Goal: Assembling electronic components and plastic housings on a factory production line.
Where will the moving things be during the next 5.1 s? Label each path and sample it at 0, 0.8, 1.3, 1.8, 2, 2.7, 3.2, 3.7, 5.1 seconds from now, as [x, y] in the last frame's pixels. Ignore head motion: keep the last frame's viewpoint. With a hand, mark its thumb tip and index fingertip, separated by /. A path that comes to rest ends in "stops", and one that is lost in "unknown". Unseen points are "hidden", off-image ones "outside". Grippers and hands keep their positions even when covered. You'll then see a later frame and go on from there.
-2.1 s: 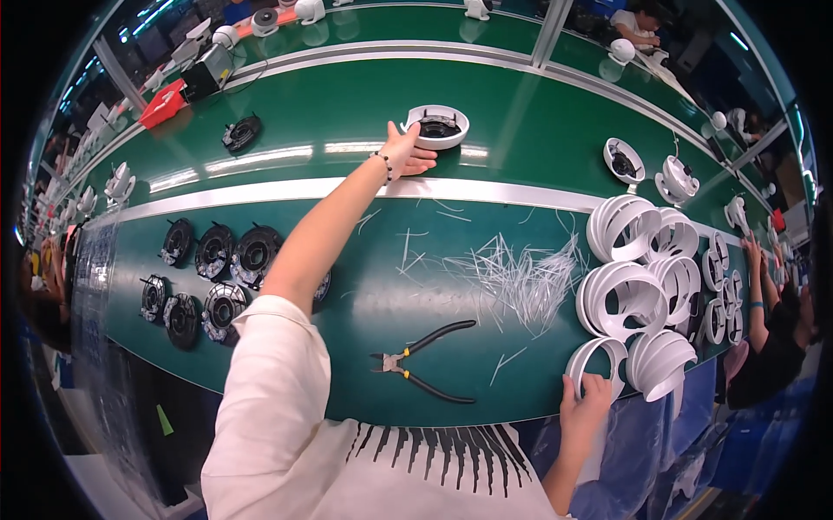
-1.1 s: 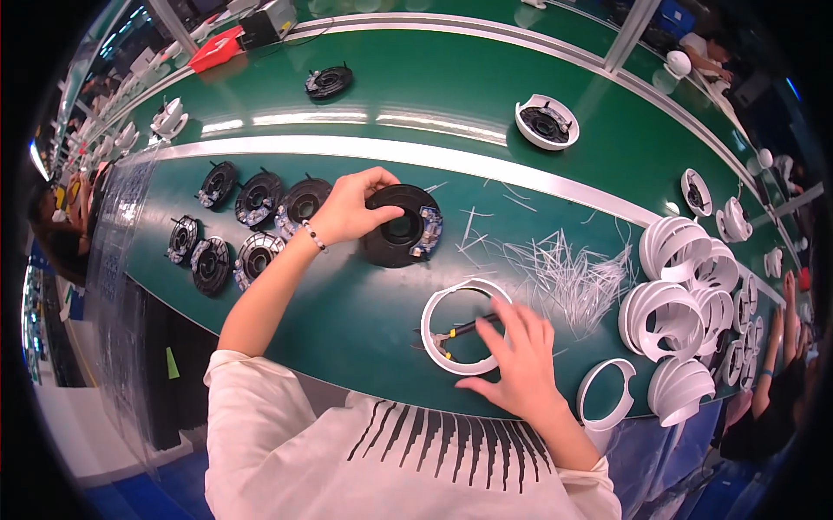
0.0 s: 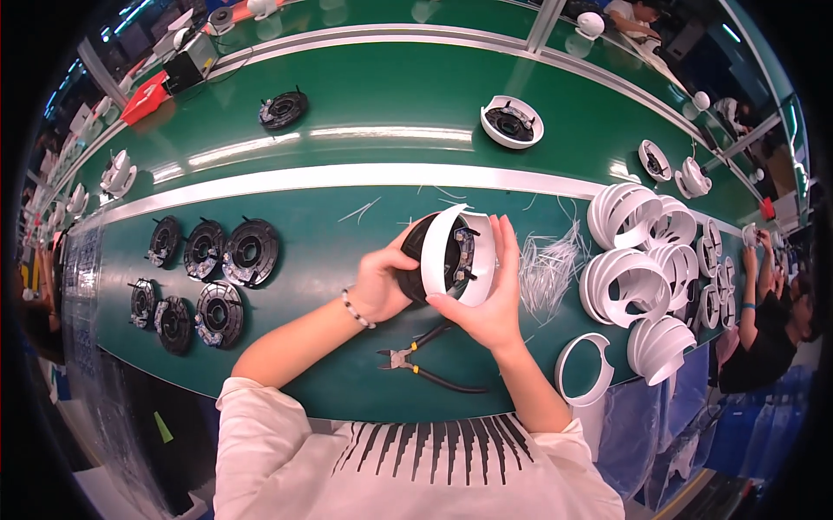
white plastic ring housing: [459, 256] [451, 270] [446, 287] [438, 296] [430, 293] [478, 278] [502, 296] [511, 298] [555, 193]
black disc with circuit board: [436, 257] [436, 270] [439, 279] [445, 286] [435, 282] [461, 274] [485, 287] [501, 316] [535, 195]
left hand: [410, 241]/[446, 220] [407, 217]/[456, 229] [412, 221]/[453, 228] [413, 222]/[464, 235] [394, 209]/[464, 229] [415, 213]/[460, 227] [434, 229]/[474, 250] [477, 320]/[479, 259] [428, 147]/[440, 142]
right hand: [429, 296]/[506, 218] [425, 311]/[494, 221] [423, 328]/[489, 231] [426, 339]/[478, 225] [423, 338]/[466, 221] [437, 308]/[484, 249] [476, 314]/[501, 293] [507, 320]/[523, 275] [559, 358]/[593, 327]

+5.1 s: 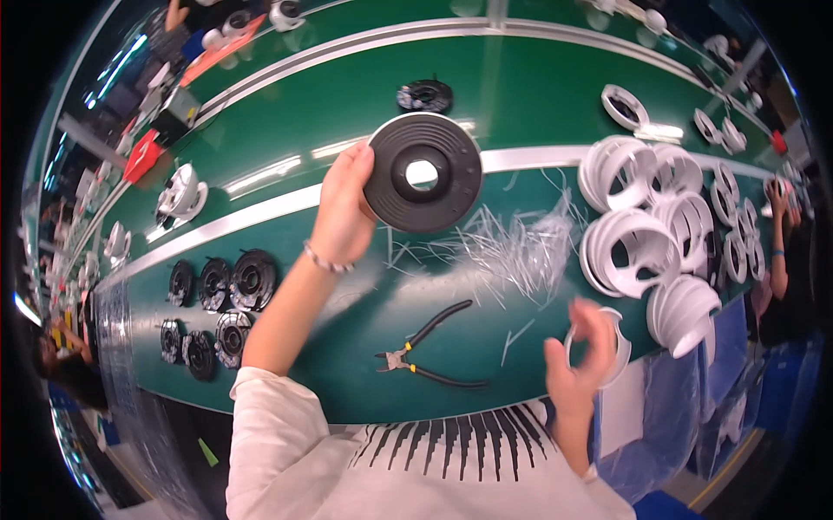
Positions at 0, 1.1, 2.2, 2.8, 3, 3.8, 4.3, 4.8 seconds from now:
white plastic ring housing: [420, 166] [509, 305] [512, 248] [432, 95] [438, 87] stops
black disc with circuit board: [422, 173] [510, 332] [515, 276] [433, 92] stops
white plastic ring housing: [599, 347] [599, 347] [599, 347] [591, 345] [592, 344] [442, 344] [399, 350] [391, 325]
black disc with circuit board: [424, 96] [424, 96] [424, 96] [424, 96] [424, 96] [444, 155] [357, 194] [345, 192]
left hand: [361, 153]/[379, 144] [463, 356]/[438, 280] [485, 275]/[481, 225] [429, 136]/[425, 111] [474, 91]/[471, 72] [426, 146]/[434, 131] [322, 210]/[321, 178] [345, 235]/[335, 185]
right hand: [543, 338]/[582, 300] [604, 274]/[543, 289] [544, 290]/[560, 245] [560, 352]/[585, 358] [549, 351]/[569, 350] [487, 390]/[478, 386] [420, 398]/[385, 312] [409, 374]/[403, 259]

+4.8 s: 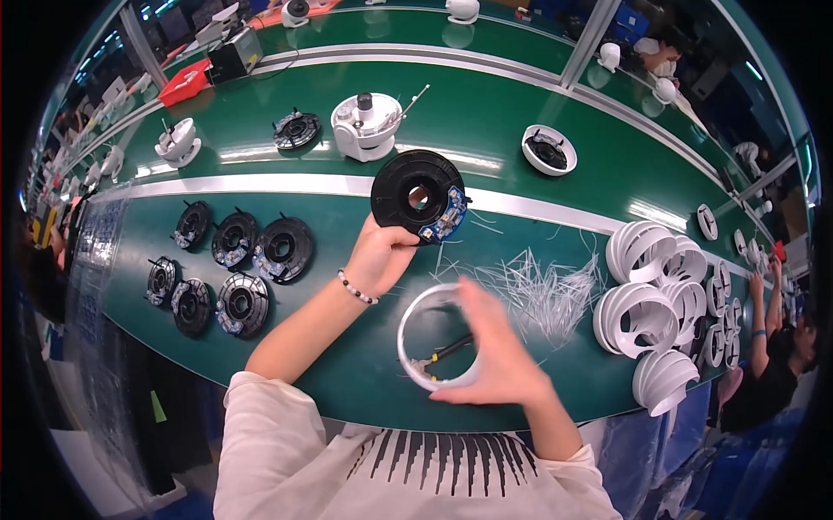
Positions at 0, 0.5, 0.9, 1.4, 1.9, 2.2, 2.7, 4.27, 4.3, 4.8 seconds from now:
white plastic ring housing: [440, 337] [460, 222] [434, 251] [452, 234] [434, 248] [435, 250] [419, 255] [352, 133] [356, 131] [479, 136]
black disc with circuit board: [419, 196] [435, 227] [422, 256] [414, 242] [425, 245] [427, 250] [420, 254] [350, 134] [355, 132] [478, 138]
cutting pliers with black and yellow handles: [440, 363] [440, 363] [440, 363] [440, 363] [440, 363] [440, 363] [440, 363] [440, 363] [440, 363] [507, 337]
left hand: [415, 239]/[416, 186] [400, 234]/[446, 211] [395, 210]/[438, 215] [375, 205]/[429, 192] [370, 204]/[437, 207] [381, 209]/[439, 211] [353, 201]/[444, 211] [325, 129]/[344, 126] [327, 127]/[345, 124] [488, 74]/[494, 57]
right hand: [442, 386]/[471, 280] [447, 262]/[503, 198] [421, 328]/[457, 196] [434, 290]/[489, 197] [404, 314]/[480, 198] [420, 317]/[466, 193] [417, 317]/[451, 196] [458, 428]/[436, 365] [458, 424]/[436, 360] [554, 348]/[545, 325]

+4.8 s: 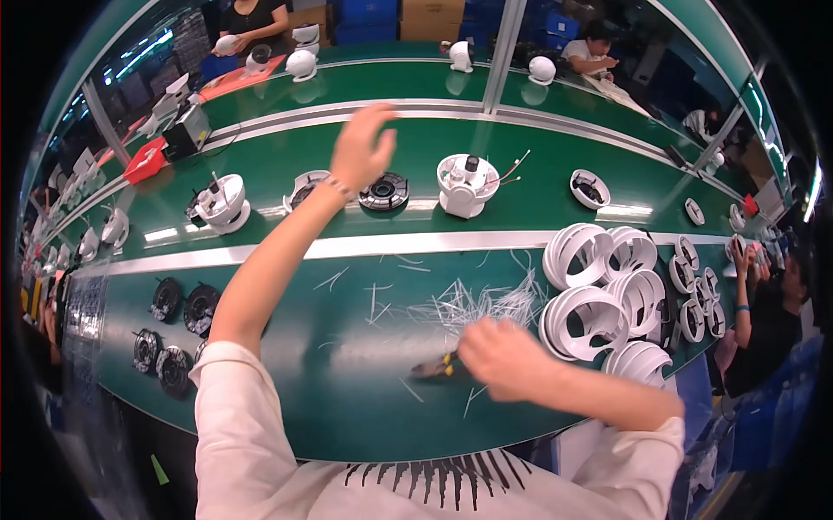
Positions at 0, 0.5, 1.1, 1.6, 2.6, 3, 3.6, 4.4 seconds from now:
cutting pliers with black and yellow handles: [446, 365] [531, 190] [539, 185] [551, 190] [534, 137] [388, 149] [387, 166] [400, 184]
black disc with circuit board: [384, 192] [384, 192] [384, 192] [384, 192] [363, 297] [296, 352] stops
left hand: [388, 136]/[390, 118] [495, 172]/[484, 169] [512, 168]/[508, 166] [528, 157]/[525, 156] [350, 306]/[351, 297] [303, 386]/[295, 353] [335, 179]/[340, 171] [366, 179]/[369, 178]
right hand: [494, 368]/[478, 348] [558, 208]/[556, 191] [559, 203]/[561, 189] [567, 204]/[568, 196] [566, 162]/[561, 128] [430, 157]/[419, 128] [413, 178]/[411, 157] [426, 193]/[427, 179]

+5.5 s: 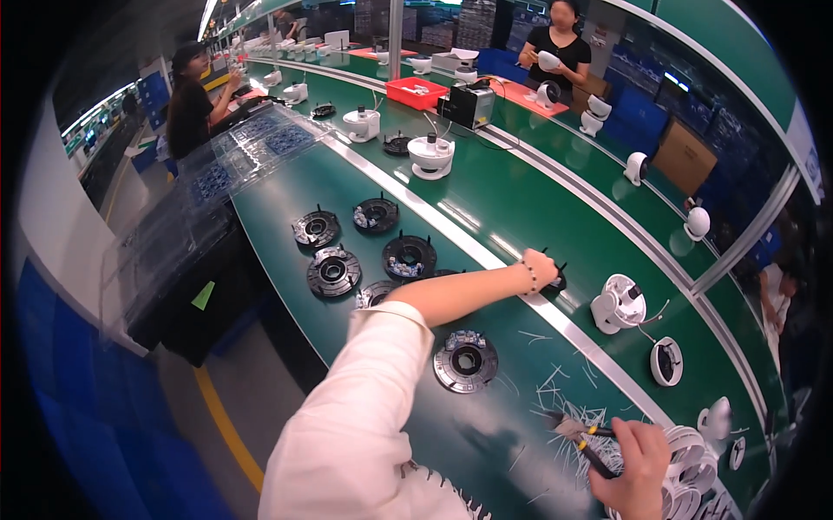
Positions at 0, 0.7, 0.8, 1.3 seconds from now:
cutting pliers with black and yellow handles: [584, 438] [495, 457] [506, 452] [518, 452]
black disc with circuit board: [552, 276] [481, 278] stops
left hand: [533, 282]/[538, 280] outside outside unknown
right hand: [602, 463]/[615, 422] [497, 474]/[509, 448] [506, 468]/[523, 444] [513, 465]/[533, 449]

